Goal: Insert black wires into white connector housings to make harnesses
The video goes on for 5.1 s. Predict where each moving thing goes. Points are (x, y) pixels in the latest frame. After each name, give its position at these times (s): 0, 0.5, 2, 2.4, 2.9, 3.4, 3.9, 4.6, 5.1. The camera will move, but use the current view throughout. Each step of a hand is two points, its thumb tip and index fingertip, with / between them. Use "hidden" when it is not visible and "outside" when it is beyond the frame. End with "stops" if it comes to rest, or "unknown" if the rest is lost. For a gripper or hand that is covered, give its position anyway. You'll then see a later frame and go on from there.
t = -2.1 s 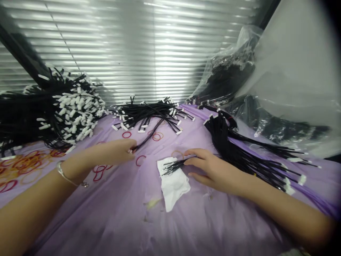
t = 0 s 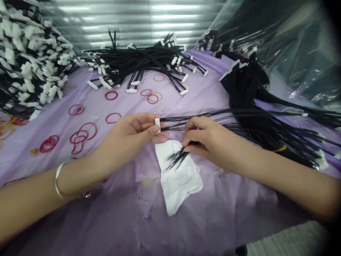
white connector housing with attached black wires: (158, 124) (163, 139) (166, 143) stops
bunch of loose black wires: (183, 153) (185, 156) (184, 156) (184, 157) (183, 158) stops
left hand: (167, 127)/(168, 125) (172, 142)/(171, 135) (173, 146)/(179, 145) (175, 147)/(179, 145) (175, 148)/(181, 149) (175, 148)/(181, 148) (174, 147)/(179, 146) (174, 148)/(178, 149) (175, 148)/(177, 145)
right hand: (185, 146)/(182, 147) (187, 148)/(186, 153) (192, 148)/(193, 153) (192, 147)/(191, 153) (189, 148)/(188, 154) (184, 147)/(182, 152) (184, 147)/(183, 153) (180, 145)/(180, 152) (182, 148)/(181, 152)

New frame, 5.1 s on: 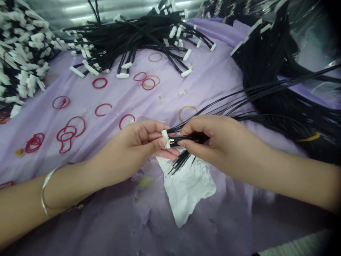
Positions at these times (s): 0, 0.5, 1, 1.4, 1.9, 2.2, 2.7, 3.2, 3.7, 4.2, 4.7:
white connector housing with attached black wires: (166, 139) (167, 139) (168, 139) (168, 141) (170, 136) (172, 130) (168, 135) (169, 139) stops
left hand: (176, 143)/(179, 138) (179, 142)/(181, 140) (177, 142)/(177, 136) (176, 144)/(174, 139) (176, 140)/(175, 135) (178, 137)/(175, 140) (178, 136)/(175, 139) (180, 141)/(182, 143) (184, 145)/(178, 144) (183, 144)/(179, 143) (181, 145)/(176, 143)
right hand: (185, 142)/(183, 147) (180, 142)/(178, 147) (178, 137)/(180, 147) (176, 140)/(177, 149) (180, 136)/(177, 137) (187, 129)/(183, 132) (185, 133)/(180, 133) (191, 135)/(190, 141) (189, 137)/(187, 142) stops

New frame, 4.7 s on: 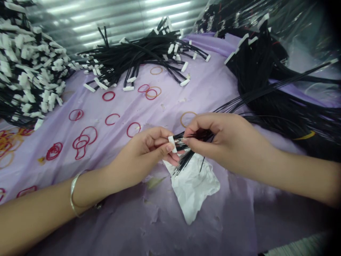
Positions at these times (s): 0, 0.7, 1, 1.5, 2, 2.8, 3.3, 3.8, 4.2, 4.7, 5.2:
bunch of loose black wires: (188, 156) (188, 156) (188, 156) (186, 156) (187, 157) (192, 151) (188, 155) (187, 155) (188, 155) (186, 157) (192, 150)
left hand: (183, 147)/(179, 146) (181, 146)/(178, 145) (181, 145)/(178, 145) (183, 146)/(180, 146) (183, 147)/(180, 147) (181, 142)/(179, 145) (181, 142)/(183, 146) (184, 142)/(184, 148) (183, 144)/(184, 149) (185, 146)/(184, 151) (180, 139)/(182, 143)
right hand: (188, 140)/(188, 145) (187, 139)/(188, 144) (187, 139)/(187, 143) (190, 142)/(189, 147) (188, 140)/(187, 146) (190, 137)/(187, 138) (198, 140)/(197, 149) (198, 139)/(198, 151) (197, 140)/(198, 151) (190, 140)/(191, 149) (200, 133)/(195, 131)

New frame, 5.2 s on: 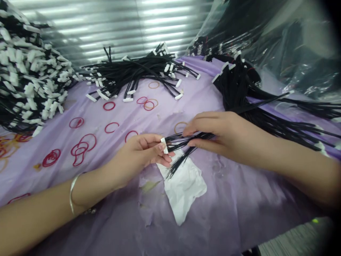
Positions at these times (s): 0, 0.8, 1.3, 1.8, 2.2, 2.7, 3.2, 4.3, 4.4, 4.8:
white connector housing with attached black wires: (165, 146) (165, 146) (166, 147) (166, 149) (163, 145) (163, 148) (164, 148) (164, 137) (164, 137) (168, 146)
bunch of loose black wires: (184, 156) (182, 159) (180, 161) (178, 163) (181, 159) (179, 161) (178, 163) (177, 163) (176, 164) (179, 171)
left hand: (174, 146)/(176, 150) (174, 146)/(176, 149) (174, 148)/(177, 153) (178, 151)/(177, 154) (174, 145)/(172, 152) (172, 146)/(171, 155) (172, 149)/(175, 152) (169, 142)/(168, 136) (168, 140)/(168, 135) (173, 150)/(170, 138)
right hand: (190, 141)/(186, 140) (190, 147)/(194, 151) (181, 145)/(181, 151) (175, 147)/(176, 151) (194, 158)/(194, 158) (188, 153)/(189, 156) (182, 147)/(183, 152) (186, 160)/(181, 159) (183, 161)/(180, 161) (182, 164)/(181, 166)

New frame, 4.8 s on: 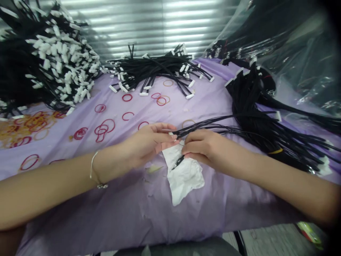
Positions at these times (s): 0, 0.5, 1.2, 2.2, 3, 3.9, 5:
white connector housing with attached black wires: (174, 136) (173, 136) (174, 150) (175, 150) (177, 152) (171, 144) (173, 147)
bunch of loose black wires: (181, 159) (183, 156) (189, 152) (183, 155) (183, 156) (180, 160) (190, 149)
left hand: (178, 140)/(176, 130) (182, 143)/(181, 130) (182, 154)/(182, 145) (179, 149)/(183, 142) (179, 154)/(182, 144) (176, 143)/(177, 138) (177, 147)/(181, 141)
right hand: (184, 153)/(182, 156) (194, 151)/(188, 155) (192, 150)/(195, 156) (189, 149)/(188, 156) (185, 149)/(186, 159) (188, 156)/(189, 160) (198, 150)/(199, 154)

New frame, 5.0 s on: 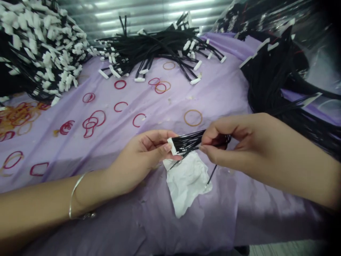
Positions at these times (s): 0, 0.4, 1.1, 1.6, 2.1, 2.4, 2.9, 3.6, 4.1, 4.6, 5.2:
bunch of loose black wires: (194, 149) (195, 150) (193, 151) (189, 153) (186, 156) (185, 157) (184, 157) (187, 160) (187, 155) (187, 154) (188, 153)
left hand: (178, 146)/(182, 138) (178, 146)/(183, 140) (180, 148)/(187, 143) (180, 148)/(187, 140) (181, 150)/(188, 142) (181, 150)/(188, 144) (174, 138)/(178, 133) (178, 144)/(181, 136) (178, 146)/(185, 139) stops
right hand: (204, 150)/(205, 155) (202, 149)/(204, 155) (195, 147)/(198, 156) (196, 149)/(199, 160) (191, 151)/(191, 161) (188, 152)/(190, 163) (198, 157)/(190, 155) (194, 160)/(187, 162) (194, 146)/(193, 150) (195, 149)/(188, 148) (195, 150)/(195, 154)

